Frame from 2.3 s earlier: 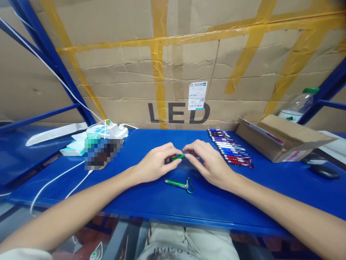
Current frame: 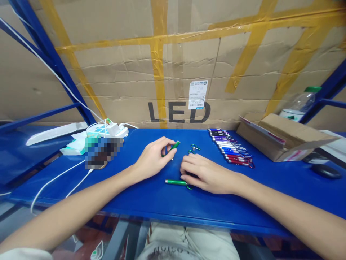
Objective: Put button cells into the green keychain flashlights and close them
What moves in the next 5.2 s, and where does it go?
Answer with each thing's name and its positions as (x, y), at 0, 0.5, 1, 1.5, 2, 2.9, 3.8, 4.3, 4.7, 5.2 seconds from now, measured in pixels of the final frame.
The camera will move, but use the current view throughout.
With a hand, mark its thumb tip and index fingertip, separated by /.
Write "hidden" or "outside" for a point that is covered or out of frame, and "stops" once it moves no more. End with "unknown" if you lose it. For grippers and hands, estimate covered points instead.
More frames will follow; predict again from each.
green flashlight barrel: (174, 147) (177, 152) (176, 153) (176, 154) (176, 154) (175, 163) (178, 156) (177, 150) (173, 149) (173, 152)
left hand: (175, 150)/(177, 147) (178, 155)/(180, 151) (178, 156)/(180, 152) (178, 157)/(179, 154) (178, 157)/(180, 153) (177, 160)/(178, 159) (177, 158)/(175, 157) (176, 152)/(179, 150) (176, 153)/(176, 150) (175, 154)/(176, 151)
right hand: (182, 177)/(186, 179) (182, 177)/(186, 179) (183, 177)/(186, 179) (182, 177)/(186, 179) (182, 177)/(185, 179) (182, 177)/(185, 178) (192, 155)/(190, 157) (197, 152)/(194, 150) (199, 154)/(195, 156) (196, 157)/(198, 158)

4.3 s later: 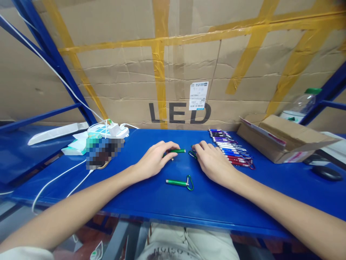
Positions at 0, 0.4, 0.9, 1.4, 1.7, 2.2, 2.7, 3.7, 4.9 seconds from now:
green flashlight barrel: (177, 151) (174, 150) (174, 153) (175, 152) (172, 146) (165, 134) (167, 140) (168, 144) (171, 147)
left hand: (177, 153)/(180, 150) (177, 154)/(177, 151) (176, 155)/(176, 152) (177, 154)/(176, 152) (176, 149)/(176, 147) (170, 138)/(166, 130) (172, 142)/(165, 138) (172, 146)/(170, 143) (176, 151)/(171, 147)
right hand: (197, 153)/(195, 151) (200, 155)/(196, 157) (196, 158)/(199, 159) (197, 159)/(196, 161) (198, 156)/(198, 157) (198, 155)/(199, 154) (198, 152)/(197, 152) (196, 154)/(191, 154) (192, 162)/(174, 161)

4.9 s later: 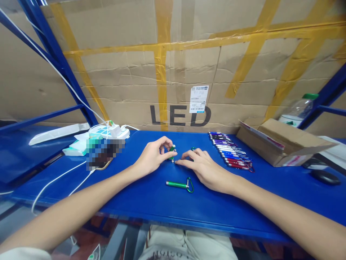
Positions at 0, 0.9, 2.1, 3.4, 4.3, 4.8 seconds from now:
green flashlight barrel: (171, 149) (174, 151) (176, 157) (176, 155) (175, 153) (177, 157)
silver button cell: (173, 162) (173, 162) (186, 158) (189, 153) (191, 148) (185, 156)
left hand: (177, 153)/(171, 149) (178, 154)/(180, 151) (181, 162)/(184, 158) (181, 160)/(182, 157) (179, 157)/(181, 153) (182, 160)/(184, 158)
right hand: (192, 164)/(174, 163) (200, 150)/(193, 152) (189, 158)/(189, 159) (193, 153)/(189, 154) (195, 149)/(191, 148) (190, 156)/(184, 156)

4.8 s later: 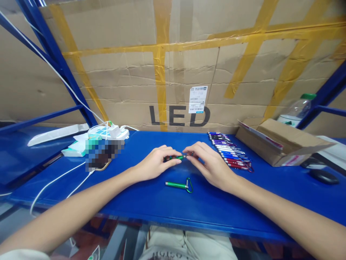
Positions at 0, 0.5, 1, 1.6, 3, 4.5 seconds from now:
silver button cell: (184, 156) (184, 158) (184, 159) (183, 164) (184, 161) (184, 161)
left hand: (181, 160)/(183, 158) (182, 162)/(184, 162) (182, 162)/(182, 167) (180, 166)/(181, 164) (181, 164)/(183, 162) (182, 164)/(184, 163)
right hand: (189, 156)/(183, 156) (188, 159)/(181, 158) (188, 160)/(182, 158) (184, 163)/(182, 160) stops

